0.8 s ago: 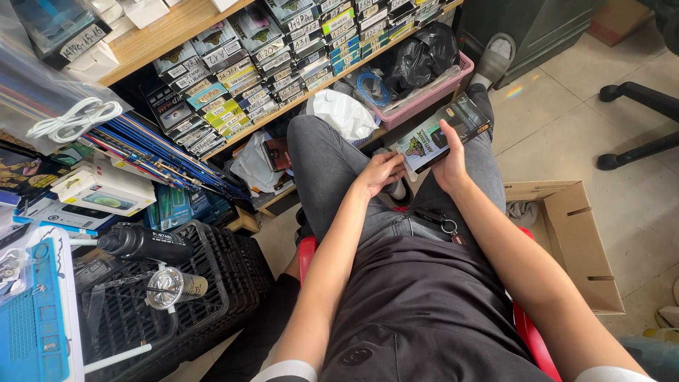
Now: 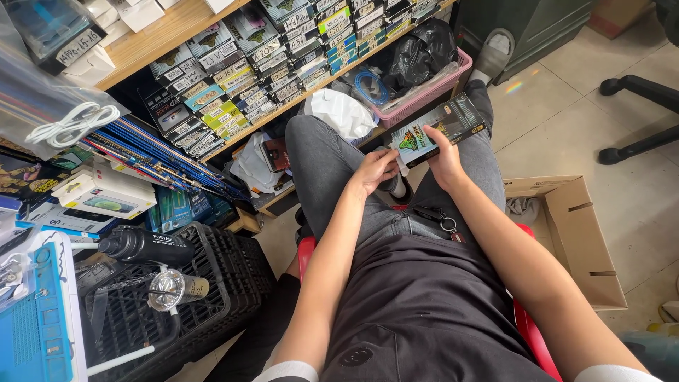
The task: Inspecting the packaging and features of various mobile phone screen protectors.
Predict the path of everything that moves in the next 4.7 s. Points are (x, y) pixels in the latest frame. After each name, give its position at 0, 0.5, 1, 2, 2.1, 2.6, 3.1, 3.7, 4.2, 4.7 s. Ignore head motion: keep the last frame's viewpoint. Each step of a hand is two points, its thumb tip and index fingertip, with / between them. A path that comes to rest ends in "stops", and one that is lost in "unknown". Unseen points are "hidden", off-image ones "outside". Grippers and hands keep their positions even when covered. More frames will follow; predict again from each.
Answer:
black screen protector box: (438, 131) (434, 131) (438, 128) (442, 127) (443, 128) (444, 129) (442, 129) (443, 128) (457, 124) (519, 109)
white screen protector sleeve: hidden hidden hidden hidden hidden hidden hidden (394, 149) (399, 148) (375, 129)
left hand: (401, 149)/(400, 153) (396, 147)/(397, 149) (396, 143)/(399, 145) (400, 138)/(406, 148) (401, 140)/(405, 148) (404, 150)/(410, 156) (401, 144)/(405, 147) (393, 141)/(389, 144) (406, 145)/(393, 145) (355, 128)/(352, 126)
right hand: (422, 124)/(429, 123) (416, 130)/(423, 125) (417, 127)/(427, 118) (424, 114)/(441, 111) (428, 109)/(445, 110) (434, 114)/(449, 110) (426, 110)/(443, 114) (445, 115)/(437, 117) (461, 112)/(449, 114) (518, 101)/(512, 101)

